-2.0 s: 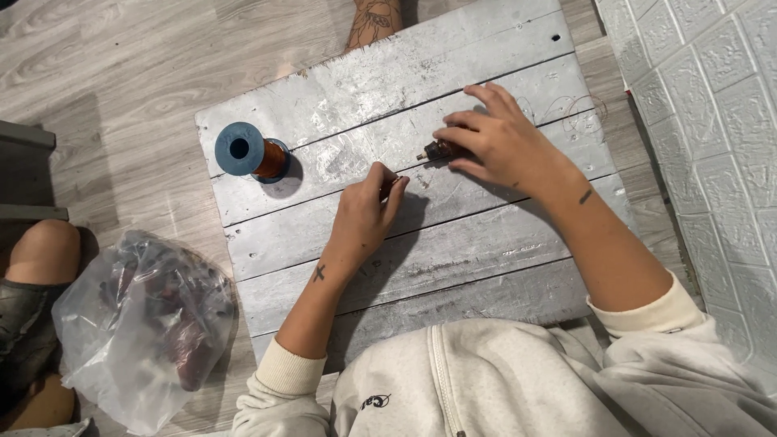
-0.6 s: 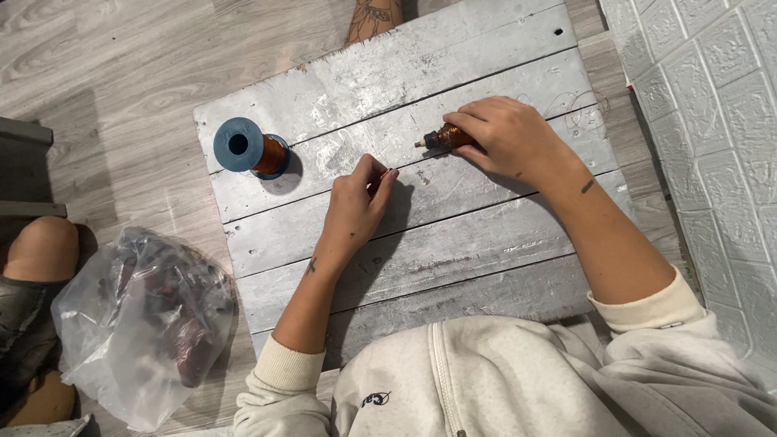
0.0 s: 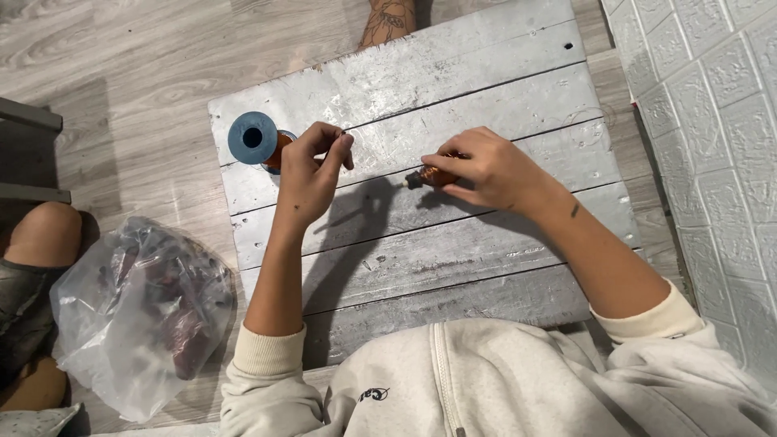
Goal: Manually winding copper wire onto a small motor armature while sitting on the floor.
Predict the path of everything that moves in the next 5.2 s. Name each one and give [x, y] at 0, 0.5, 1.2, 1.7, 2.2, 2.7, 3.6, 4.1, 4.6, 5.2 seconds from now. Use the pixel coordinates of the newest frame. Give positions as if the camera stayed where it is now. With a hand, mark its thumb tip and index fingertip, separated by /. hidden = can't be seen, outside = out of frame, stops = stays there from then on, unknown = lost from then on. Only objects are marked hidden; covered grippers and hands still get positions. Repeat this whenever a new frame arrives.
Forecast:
copper-wound motor armature: [439, 175] [432, 166] [476, 124] [456, 194] [477, 133] [492, 147] [490, 132] [483, 119] stops
thin metal rod with copper coil: [341, 140] [344, 124] [339, 222] [317, 166] [334, 190] [305, 213] [175, 188] [324, 235] [353, 193] [364, 206]
left hand: [350, 134]/[350, 146] [356, 117]/[355, 127] [337, 176]/[343, 183] [333, 79]/[338, 91] [360, 166]/[360, 174] [297, 133]/[302, 144] [144, 78]/[151, 88] [340, 172]/[346, 175] [373, 182]/[366, 191] [387, 197]/[375, 196]
right hand: [441, 185]/[428, 159] [428, 159]/[422, 158] [452, 139]/[462, 96] [458, 210]/[437, 178] [467, 148]/[468, 114] [491, 142]/[468, 141] [472, 150]/[476, 117] [477, 135]/[482, 99] [447, 144]/[458, 85] [400, 200]/[399, 195]

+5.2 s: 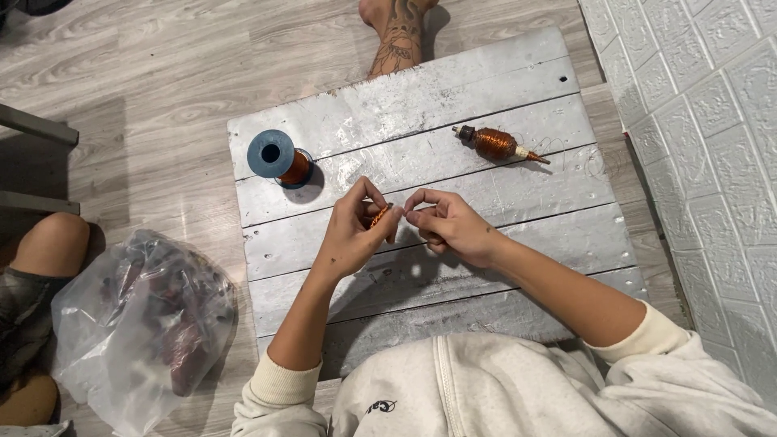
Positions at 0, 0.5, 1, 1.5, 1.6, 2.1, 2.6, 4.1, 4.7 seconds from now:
thin metal rod with copper coil: [376, 220] [390, 245] [374, 211] [402, 251] [390, 240] [395, 245] [384, 222] [391, 216] [403, 245]
left hand: [399, 212]/[387, 211] [403, 245]/[397, 241] [392, 210]/[390, 209] [412, 252]/[408, 259] [409, 239]/[408, 246] [409, 237]/[415, 256] [402, 213]/[410, 233] [408, 221]/[406, 205] [417, 253]/[416, 248]
right hand: [409, 216]/[407, 211] [409, 221]/[405, 219] [414, 220]/[411, 218] [422, 232]/[428, 230] [423, 232]/[428, 231] [426, 226]/[425, 224] [425, 221]/[424, 218] stops

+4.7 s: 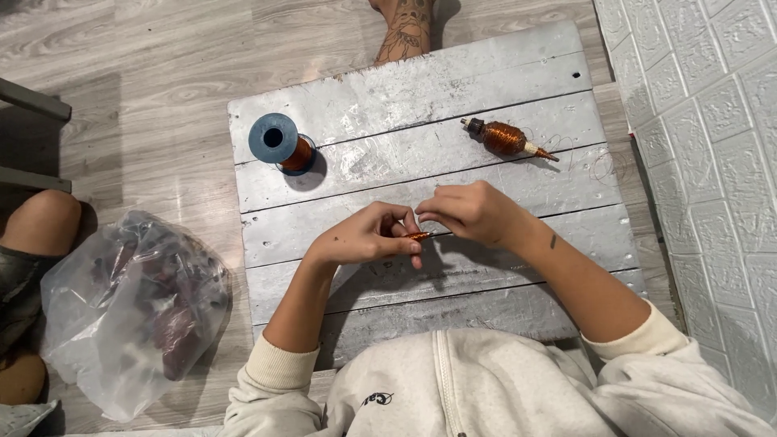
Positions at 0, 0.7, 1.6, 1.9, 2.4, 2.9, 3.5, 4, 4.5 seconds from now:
thin metal rod with copper coil: [403, 238] [380, 219] [388, 243] [388, 232] [379, 224] [382, 244] [378, 230] [372, 233] [378, 237]
left hand: [418, 246]/[416, 242] [403, 199]/[406, 183] [414, 241]/[412, 230] [415, 230]/[417, 217] [397, 193]/[409, 166] [408, 230]/[413, 214] [411, 214]/[419, 222] [396, 208]/[398, 232] [399, 216]/[399, 246]
right hand: [423, 210]/[420, 208] [428, 201]/[417, 191] [420, 199]/[424, 197] [415, 202]/[422, 204] [420, 202]/[418, 196] [418, 206]/[422, 206] [420, 211]/[424, 212] [417, 214]/[414, 214] [417, 219]/[413, 221]

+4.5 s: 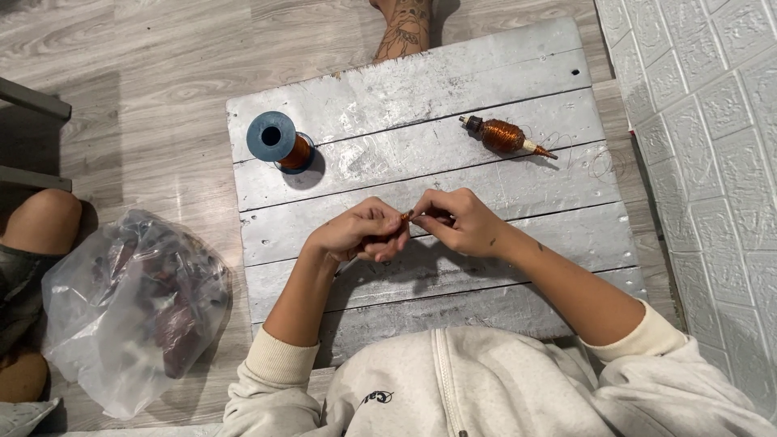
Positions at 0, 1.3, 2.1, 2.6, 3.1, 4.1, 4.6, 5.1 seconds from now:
thin metal rod with copper coil: [379, 237] [376, 228] [382, 207] [380, 214] [387, 210] [398, 221] [383, 226] [393, 210]
left hand: [400, 216]/[399, 246] [393, 187]/[393, 211] [354, 171]/[367, 186] [382, 176]/[392, 198] [398, 189]/[405, 214] [417, 210]/[416, 230] [393, 176]/[396, 196] [369, 168]/[382, 183]
right hand: [418, 219]/[414, 221] [421, 207]/[418, 197] [398, 235]/[388, 243] [421, 195]/[416, 149] [424, 191]/[424, 187] [428, 211]/[428, 209] [427, 204]/[426, 196] [402, 227]/[391, 240]

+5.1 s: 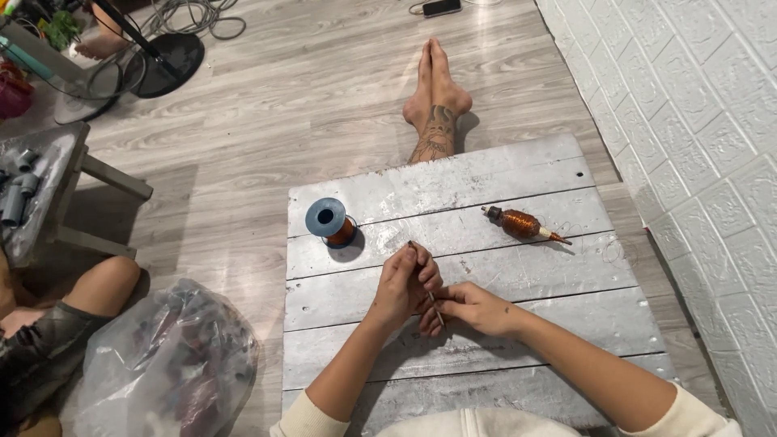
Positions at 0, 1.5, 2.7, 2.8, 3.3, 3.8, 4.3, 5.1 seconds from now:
thin metal rod with copper coil: [427, 286] [439, 273] [436, 271] [436, 270] [441, 259] stops
left hand: [410, 249]/[420, 262] [406, 250]/[421, 252] [411, 246]/[424, 245] [409, 243]/[422, 243] [406, 239]/[417, 238] [410, 241]/[424, 237] stops
right hand: [435, 304]/[424, 314] [459, 289]/[444, 301] [446, 297]/[437, 297] [447, 297]/[438, 294] [453, 274]/[447, 282] [460, 274]/[452, 275] [467, 264]/[449, 263] [458, 268]/[445, 253]

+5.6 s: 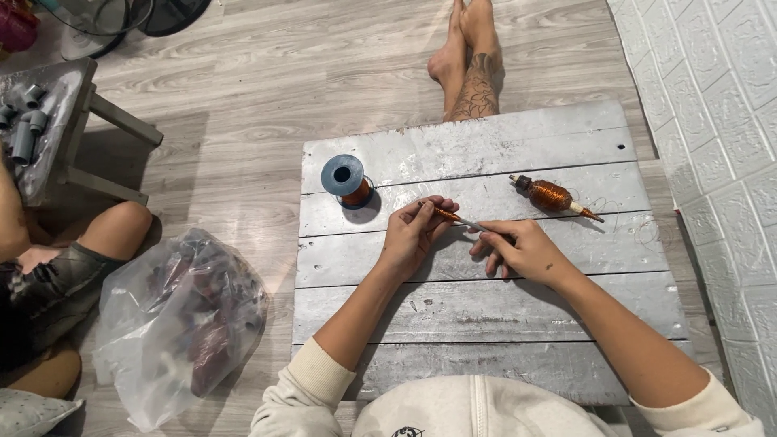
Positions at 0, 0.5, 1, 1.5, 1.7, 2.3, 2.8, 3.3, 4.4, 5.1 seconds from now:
left hand: [428, 203]/[440, 199] [431, 203]/[442, 199] [430, 205]/[439, 198] [430, 206]/[438, 197] [430, 206]/[436, 198] [432, 208]/[437, 197] [427, 209]/[431, 195] [428, 208]/[431, 194] [424, 207]/[425, 195] [420, 206]/[422, 197]

